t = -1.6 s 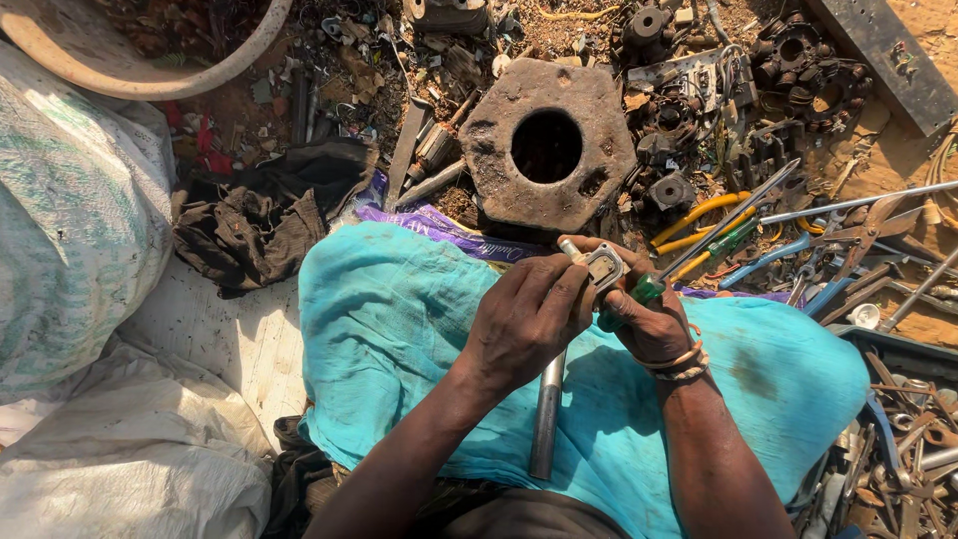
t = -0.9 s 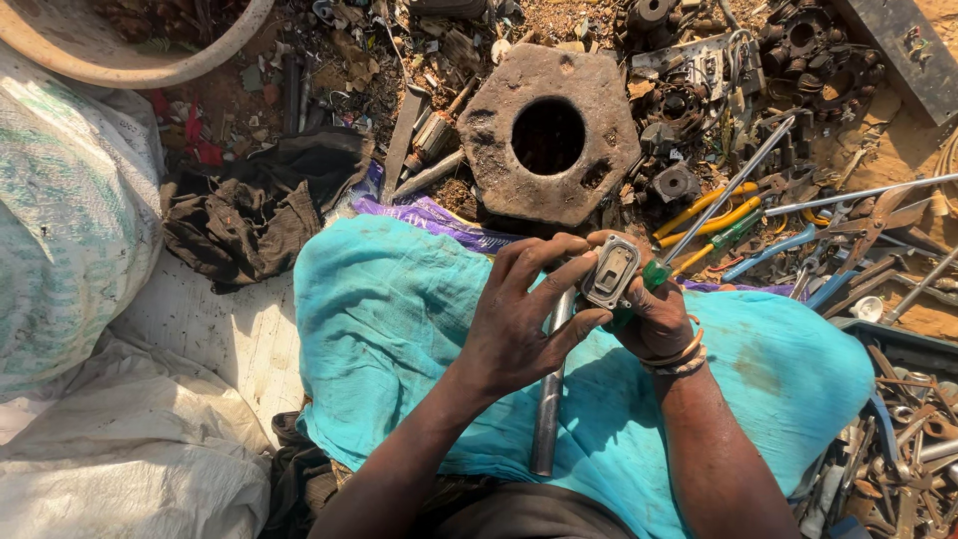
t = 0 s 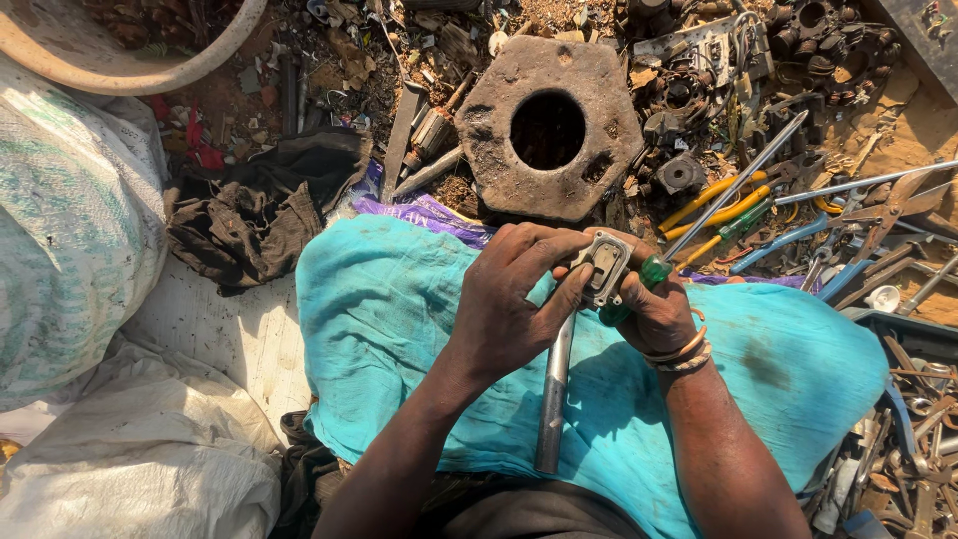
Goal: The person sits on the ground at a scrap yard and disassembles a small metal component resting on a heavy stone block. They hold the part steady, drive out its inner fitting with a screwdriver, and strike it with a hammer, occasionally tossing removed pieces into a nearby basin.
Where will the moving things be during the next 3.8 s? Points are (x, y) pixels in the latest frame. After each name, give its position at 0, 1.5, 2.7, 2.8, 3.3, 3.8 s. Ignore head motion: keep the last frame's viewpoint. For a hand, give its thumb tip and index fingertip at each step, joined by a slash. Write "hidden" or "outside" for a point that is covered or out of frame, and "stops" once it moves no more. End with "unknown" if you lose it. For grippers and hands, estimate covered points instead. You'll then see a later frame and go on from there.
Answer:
small metal carburetor-like component: (603, 268) (544, 192) (623, 166) (623, 168) (617, 169) (610, 170)
green-handled screwdriver: (689, 235) (734, 198) (673, 218) (665, 221) stops
steel-handled hammer: (557, 367) (557, 367) (653, 311) (673, 287) (642, 246) (622, 244)
left hand: (590, 278)/(589, 240) (548, 226)/(534, 167) (613, 204)/(611, 135) (612, 207)/(612, 142) stops
right hand: (636, 283)/(592, 236) (707, 187)/(723, 183) (640, 375)/(670, 335) (659, 354)/(696, 314) (644, 305)/(686, 258) (640, 289)/(680, 246)

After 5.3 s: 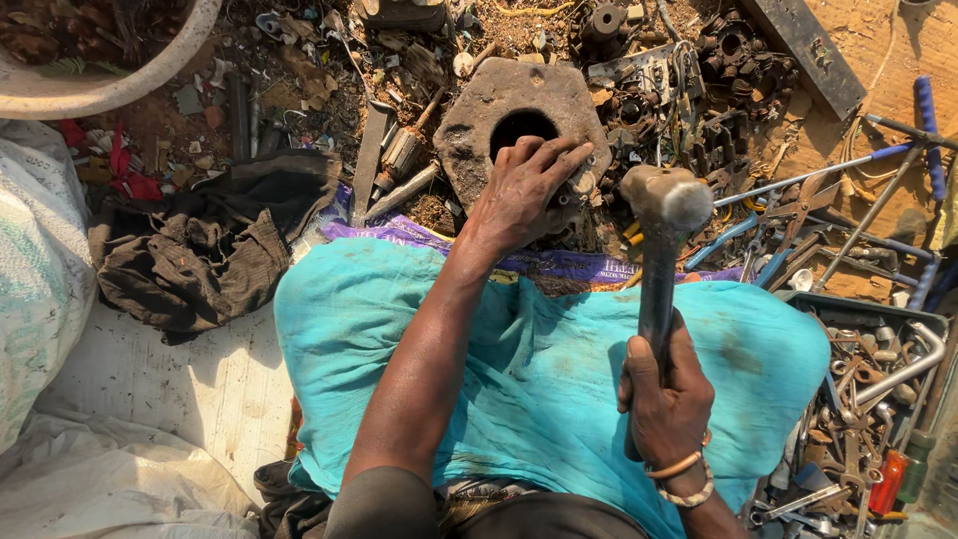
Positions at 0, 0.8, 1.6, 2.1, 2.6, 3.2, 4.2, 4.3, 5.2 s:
green-handled screwdriver: (667, 223) (667, 223) (667, 223) (667, 223) (667, 223) (745, 214) (705, 162) (704, 154) (683, 162)
steel-handled hammer: (657, 296) (632, 306) (643, 270) (648, 314) (547, 343) stops
left hand: (574, 216)/(590, 147) (567, 221)/(588, 150) (574, 213)/(569, 123) (576, 226)/(568, 150) (587, 213)/(578, 145) (607, 224)/(614, 155) (604, 214)/(600, 151) stops
right hand: (632, 344)/(653, 305) (612, 357)/(635, 317) (621, 318)/(645, 274) (631, 335)/(627, 314) (588, 347)/(598, 322) (734, 263)/(750, 228) (735, 225)/(733, 175) (725, 207)/(738, 184) (734, 208)/(763, 213)

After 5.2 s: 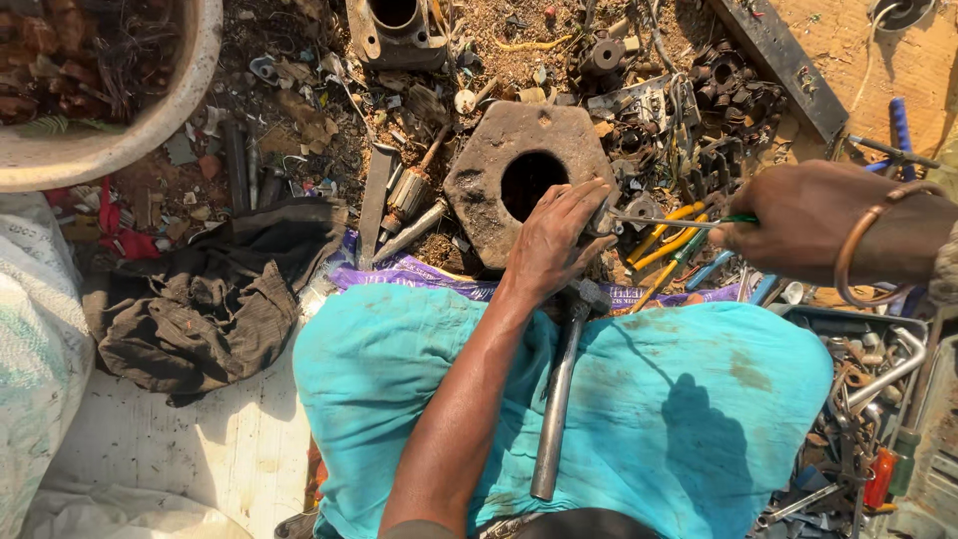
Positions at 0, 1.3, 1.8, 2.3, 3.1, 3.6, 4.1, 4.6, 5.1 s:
green-handled screwdriver: (713, 223) (671, 209) (695, 214) (679, 216) (682, 217) (786, 275) (696, 286) (743, 321) (725, 273)
left hand: (612, 244)/(605, 185) (610, 222)/(609, 199) (604, 229)/(601, 203) (602, 230)/(602, 202) (605, 227)/(603, 205) (591, 188)/(584, 174) outside (547, 230)/(560, 177) (591, 248)/(618, 199)
right hand: (738, 238)/(766, 242) (691, 238)/(684, 202) (658, 222)/(661, 206) (639, 222)/(664, 187) (633, 217)/(644, 203) (714, 260)/(733, 241) (642, 289)/(648, 266) (758, 319)/(736, 294) (721, 264)/(808, 259)

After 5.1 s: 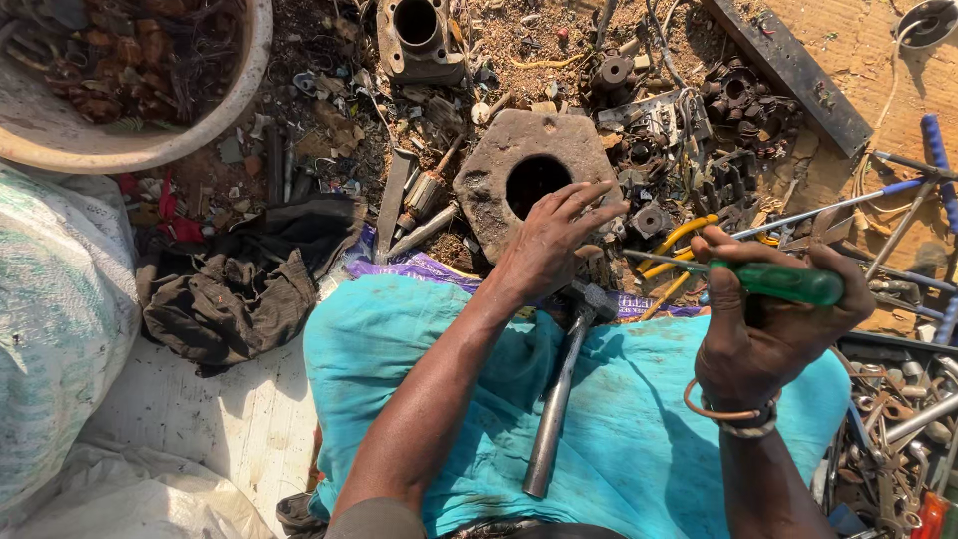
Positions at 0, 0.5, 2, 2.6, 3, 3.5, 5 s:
small metal carburetor-like component: (600, 232) (595, 239) (603, 243) (613, 227) (601, 235) (598, 250) (601, 257)
green-handled screwdriver: (716, 269) (674, 214) (500, 162) (548, 195) (502, 189) (662, 246) (718, 260)
left hand: (598, 256)/(624, 207) (585, 249)/(615, 223) (602, 260)/(629, 211) (621, 242)/(633, 194) (613, 250)/(624, 200) (608, 261)/(601, 203) (616, 280)/(604, 226)
right hand: (716, 264)/(801, 257) (675, 214)/(755, 197) (604, 228)/(593, 257) (668, 157)/(653, 186) (623, 209)/(612, 237) (719, 284)/(753, 243) (711, 307)/(718, 298)

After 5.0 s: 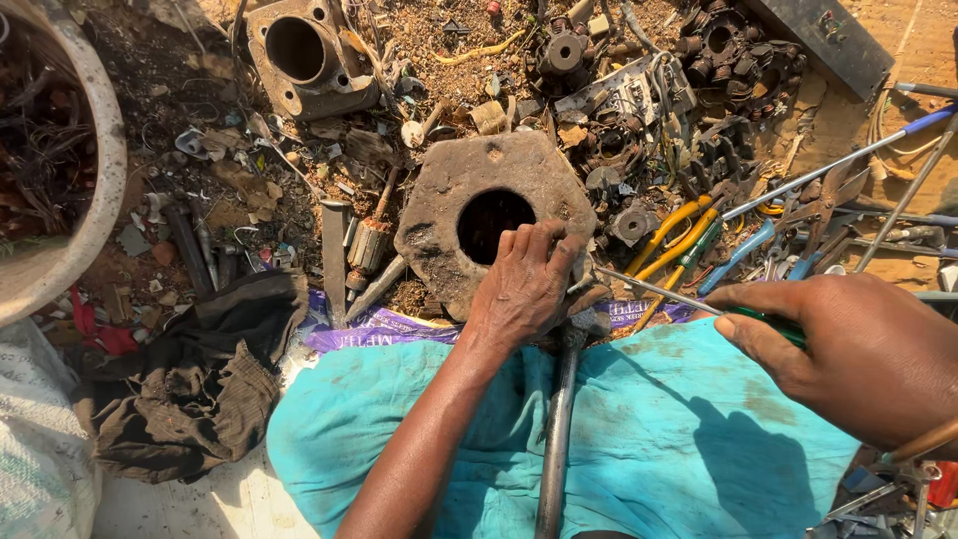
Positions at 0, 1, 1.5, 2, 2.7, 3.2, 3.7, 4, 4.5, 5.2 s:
small metal carburetor-like component: (581, 273) (595, 271) (591, 262) (575, 234) (565, 228) (560, 233) (556, 235) (553, 235) (557, 235) (562, 251)
green-handled screwdriver: (714, 308) (718, 297) (707, 285) (768, 285) (753, 312) (753, 312) (753, 312) (753, 312) (753, 312) (723, 254)
steel-handled hammer: (561, 412) (561, 412) (561, 412) (561, 412) (578, 399) (745, 389) (727, 369) (692, 358) (649, 394) (592, 433)
left hand: (601, 293)/(579, 234) (579, 275)/(586, 232) (582, 264)/(581, 230) (602, 268)/(571, 193) (555, 260)/(549, 194) (550, 266)/(547, 198) (550, 274)/(544, 203) (544, 272)/(544, 206) (548, 270)/(545, 199) (583, 276)/(570, 205)
right hand: (711, 335)/(717, 310) (781, 350)/(752, 289) (741, 294)/(749, 292) (772, 287)/(771, 250) (560, 411)/(566, 363) (672, 411)/(712, 353) (651, 388)/(703, 340) (644, 394)/(691, 340) (623, 403)/(631, 355) (709, 270)/(723, 258)

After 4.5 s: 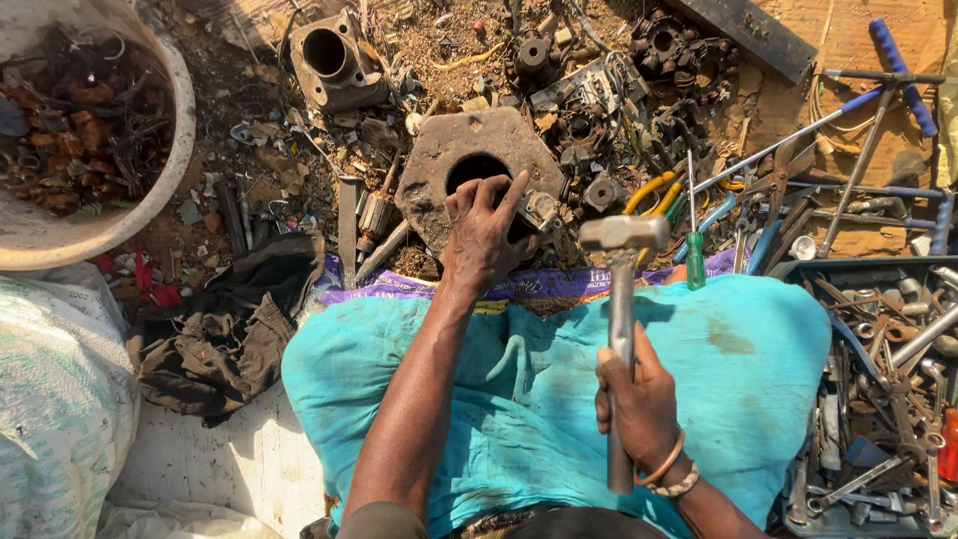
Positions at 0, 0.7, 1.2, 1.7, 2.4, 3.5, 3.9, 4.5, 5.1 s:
small metal carburetor-like component: (539, 210) (542, 220) (545, 226) (546, 221) (557, 221) (561, 220) (563, 223) (572, 231) (569, 222)
green-handled screwdriver: (693, 231) (693, 225) (635, 212) (680, 206) (657, 252) (651, 218) (652, 203) (673, 213) (646, 198)
steel-handled hammer: (621, 337) (573, 382) stops
left hand: (535, 245)/(526, 175) (563, 244)/(547, 178) (567, 243)/(552, 181) (571, 243)/(553, 176) (576, 241)/(582, 204) (585, 243)/(575, 201) (552, 236)/(552, 193) (552, 232)/(558, 206) (559, 238)/(557, 188)
right hand: (603, 356)/(614, 320) (689, 250)/(703, 240) (599, 232)/(647, 217) (650, 231)/(669, 233) (673, 278)/(675, 243) (710, 265)/(664, 227) (661, 221)/(682, 217) (764, 260)/(707, 228) (663, 208)/(677, 179)

